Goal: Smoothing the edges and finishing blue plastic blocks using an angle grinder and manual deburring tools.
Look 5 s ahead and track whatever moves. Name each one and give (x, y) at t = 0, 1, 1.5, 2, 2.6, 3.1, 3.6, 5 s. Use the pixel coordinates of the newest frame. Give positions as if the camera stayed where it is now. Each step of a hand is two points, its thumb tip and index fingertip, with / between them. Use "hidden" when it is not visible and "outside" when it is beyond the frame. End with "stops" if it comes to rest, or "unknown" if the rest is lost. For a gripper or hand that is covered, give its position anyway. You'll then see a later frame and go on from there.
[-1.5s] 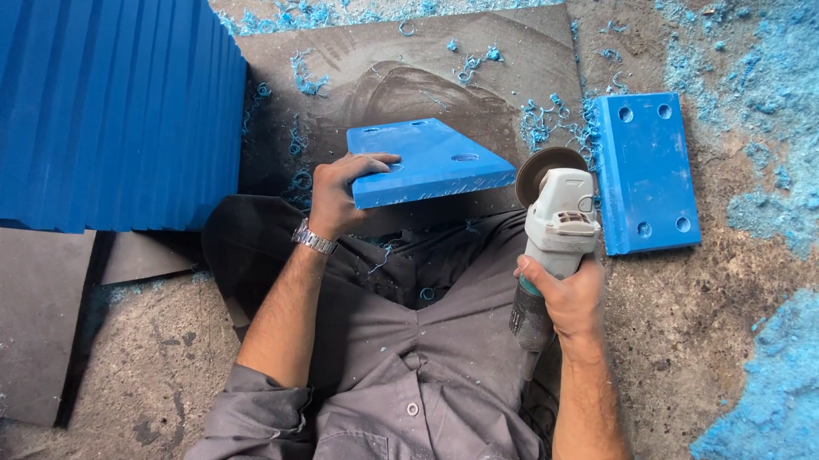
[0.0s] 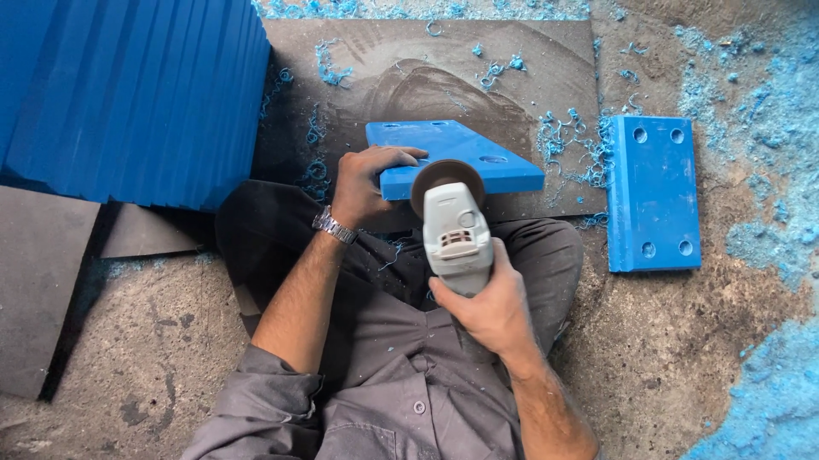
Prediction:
blue plastic block with four holes: (448, 151) (445, 158) (448, 160) (455, 168) (427, 154) (434, 138) (426, 127) (450, 152)
angle grinder: (458, 249) (586, 273) (439, 283) (616, 297) (617, 357) (615, 346) (617, 345) hidden
left hand: (420, 192)/(415, 165) (422, 191)/(422, 166) (426, 206)/(426, 179) (431, 212)/(431, 181) (383, 183)/(387, 162) (353, 161)/(381, 128) (397, 161)/(377, 146) (408, 203)/(369, 155)
right hand: (433, 281)/(466, 243) (558, 280)/(571, 267) (418, 319)/(438, 273) (607, 302)/(604, 288) (584, 362)/(641, 367) (575, 357)/(619, 349) (579, 358)/(617, 352) (402, 176)/(403, 168)

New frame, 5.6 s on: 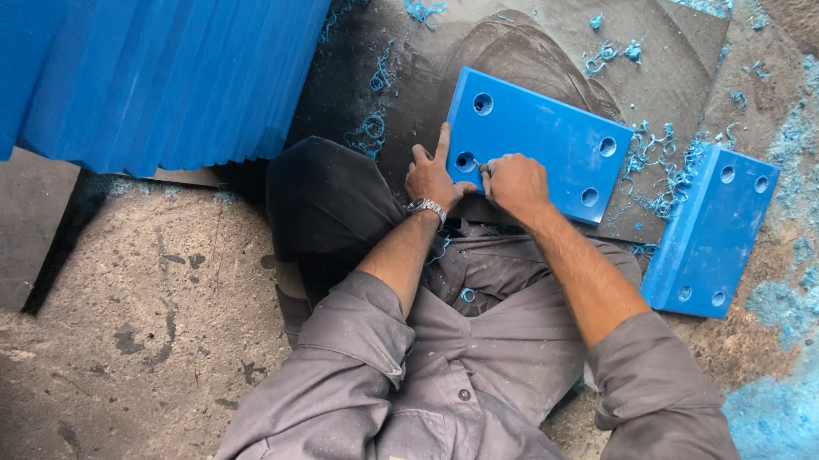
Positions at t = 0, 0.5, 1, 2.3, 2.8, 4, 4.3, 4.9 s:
blue plastic block with four holes: (537, 144) (540, 147) (520, 151) (524, 146) (527, 157) (503, 148) stops
hand deburring tool: (488, 167) (468, 156) (505, 115) (491, 108) (603, 196) (577, 185) (570, 206) (576, 196)
left hand: (471, 194)/(444, 124) (471, 194)/(444, 129) (477, 188)/(447, 119) (472, 197)/(467, 133) (465, 199)/(466, 176) (491, 216)/(511, 177) stops
right hand: (482, 177)/(491, 177) (469, 153)/(480, 150) (495, 124)/(505, 116) (494, 107)/(509, 97) (610, 194)/(616, 214) (566, 189)/(582, 194) (565, 209)/(577, 217) (581, 194)/(595, 190)

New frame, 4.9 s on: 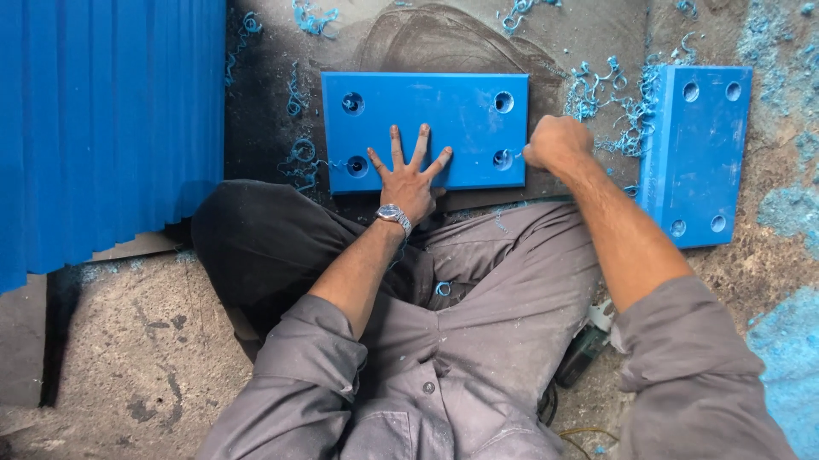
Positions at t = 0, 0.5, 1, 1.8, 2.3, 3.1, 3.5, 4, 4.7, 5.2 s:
blue plastic block with four holes: (426, 132) (422, 126) (423, 121) (424, 129) (427, 125) (427, 125) (424, 115) (479, 111) outside hidden
hand deburring tool: (526, 153) (501, 86) (514, 109) (559, 97) (553, 108) (566, 114) (523, 130) (606, 113) outside hidden
left hand: (441, 198)/(451, 154) (444, 192)/(448, 143) (443, 191)/(449, 143) (444, 191)/(450, 142) (338, 128)/(321, 107) (321, 69)/(295, 45) (347, 109)/(313, 98) (374, 91)/(384, 95) outside outside
right hand: (530, 150)/(544, 142) (500, 94)/(507, 81) (510, 116)/(526, 117) (549, 102)/(561, 120) (525, 124)/(536, 118) (553, 104)/(563, 110) (500, 135)/(520, 141) (568, 132)/(609, 137) outside unknown

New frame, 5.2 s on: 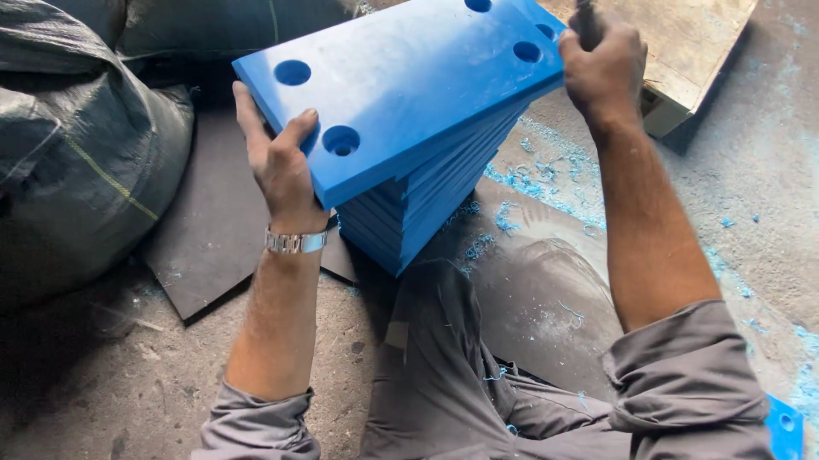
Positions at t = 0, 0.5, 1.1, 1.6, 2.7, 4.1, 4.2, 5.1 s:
blue plastic block with four holes: (399, 83) (429, 63) (442, 72) (436, 68) hidden hidden hidden hidden
blue plastic block with four holes: (786, 432) (786, 432) (786, 432) (786, 432) (786, 432) outside (813, 450) (617, 335)
hand deburring tool: (586, 23) (566, 82) (538, 110) (539, 113) (519, 369) (549, 377) (544, 377) (543, 389)
left hand: (307, 122)/(242, 93) (350, 87)/(276, 66) (317, 67)/(283, 42) (309, 81)/(264, 50) (512, 361)/(507, 354) (533, 368)/(526, 361) (532, 367)/(526, 359) (524, 321)/(519, 295)
right hand: (563, 43)/(574, 38) (541, 71)/(541, 83) (513, 107)/(509, 119) (516, 114)/(509, 123) (529, 377)/(527, 366) outside outside (632, 382)/(646, 358)

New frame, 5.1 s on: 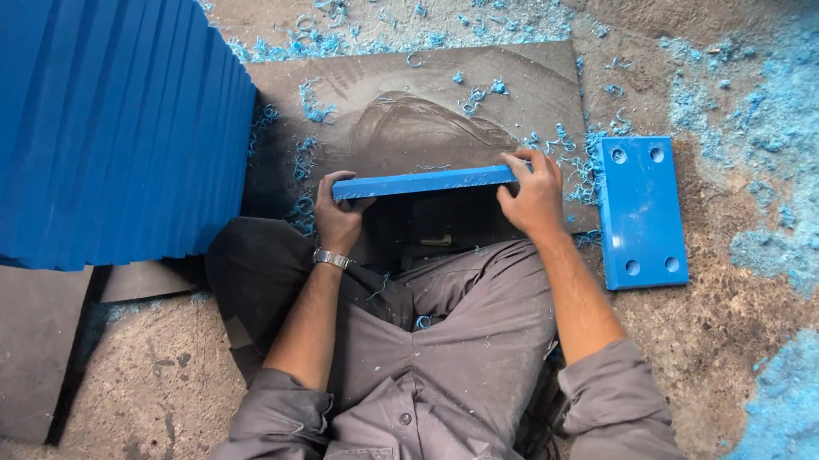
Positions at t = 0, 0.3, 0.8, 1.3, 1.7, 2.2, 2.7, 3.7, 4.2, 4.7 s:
blue plastic block with four holes: (429, 181) (456, 173) (464, 183) (453, 180) (447, 180) (447, 177) (446, 176) (442, 177) (419, 181) (406, 181)
angle grinder: (611, 361) (611, 361) (586, 376) (605, 331) (610, 246) (582, 229) (578, 226) (593, 235) (467, 232) (484, 237)
right hand: (504, 188)/(504, 156) (545, 322)/(565, 310) (553, 379)/(589, 403) (583, 341)/(586, 335) (583, 269)/(588, 250) (561, 243)/(571, 228) (556, 242)/(565, 227) (581, 235)/(581, 229) (460, 246)/(472, 231) (482, 248)/(487, 237)

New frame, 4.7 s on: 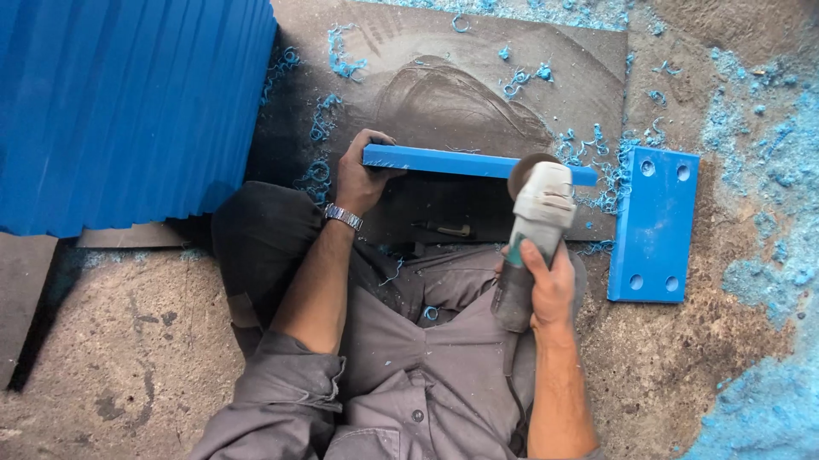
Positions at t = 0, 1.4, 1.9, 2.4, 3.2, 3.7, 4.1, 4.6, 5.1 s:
blue plastic block with four holes: (476, 165) (493, 164) (501, 162) (496, 165) (497, 168) (516, 172) (499, 188) (502, 221) (490, 220)
angle grinder: (534, 236) (459, 221) (470, 231) (416, 236) (694, 276) (635, 333) (632, 349) (619, 354) (607, 356)
left hand: (403, 171)/(390, 143) (408, 165)/(388, 137) (410, 162)/(390, 135) (412, 164)/(394, 138) (422, 171)/(406, 144) (471, 176)/(463, 144) (541, 188)/(565, 166) (454, 231)/(438, 177) (445, 227)/(459, 208)
right hand: (525, 246)/(526, 231) (441, 233)/(452, 217) (453, 245)/(457, 229) (407, 257)/(412, 228) (706, 283)/(685, 262) (636, 345)/(620, 315) (622, 369)/(619, 321) (605, 376)/(604, 329) (586, 380)/(586, 343)

